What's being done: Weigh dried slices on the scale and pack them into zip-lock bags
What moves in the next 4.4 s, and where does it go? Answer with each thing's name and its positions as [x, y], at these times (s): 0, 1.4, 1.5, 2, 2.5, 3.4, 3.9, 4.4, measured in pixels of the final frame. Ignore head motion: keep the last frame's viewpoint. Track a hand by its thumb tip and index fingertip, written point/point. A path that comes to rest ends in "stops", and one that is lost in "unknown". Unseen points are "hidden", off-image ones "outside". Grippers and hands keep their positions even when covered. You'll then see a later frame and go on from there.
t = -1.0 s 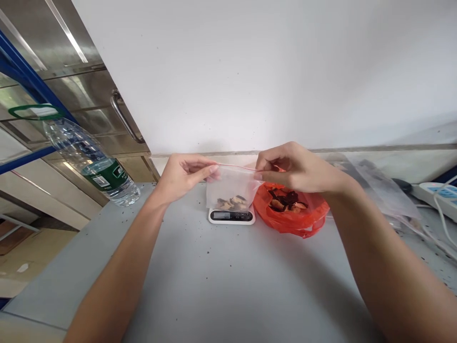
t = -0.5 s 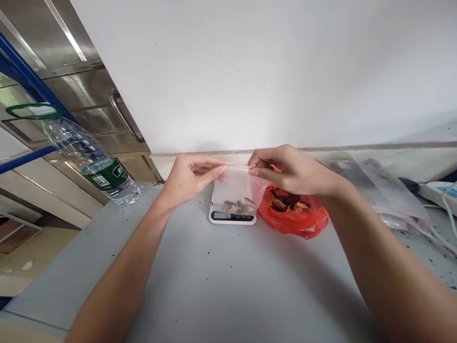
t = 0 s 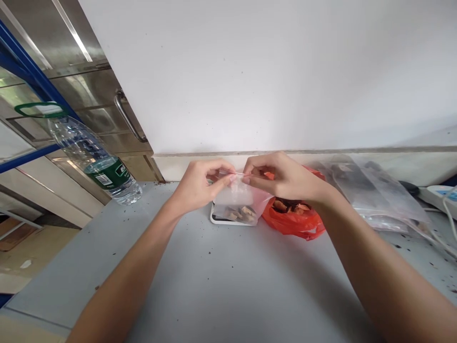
clear zip-lock bag of dried slices: [239, 199] [288, 184] [322, 157] [363, 181] [370, 186] stops
left hand: [238, 175]/[236, 183] [297, 138]/[310, 144] [300, 137]/[314, 139] [316, 199]/[322, 211] [251, 201]/[248, 206] [222, 214]/[223, 219] [223, 212]/[231, 202] [230, 217]/[237, 208]
right hand: [240, 179]/[254, 189] [302, 173]/[290, 178] [348, 144]/[319, 137] [343, 195]/[326, 170] [307, 190]/[329, 203] [278, 209]/[268, 215] [283, 205]/[276, 204] [286, 204]/[280, 210]

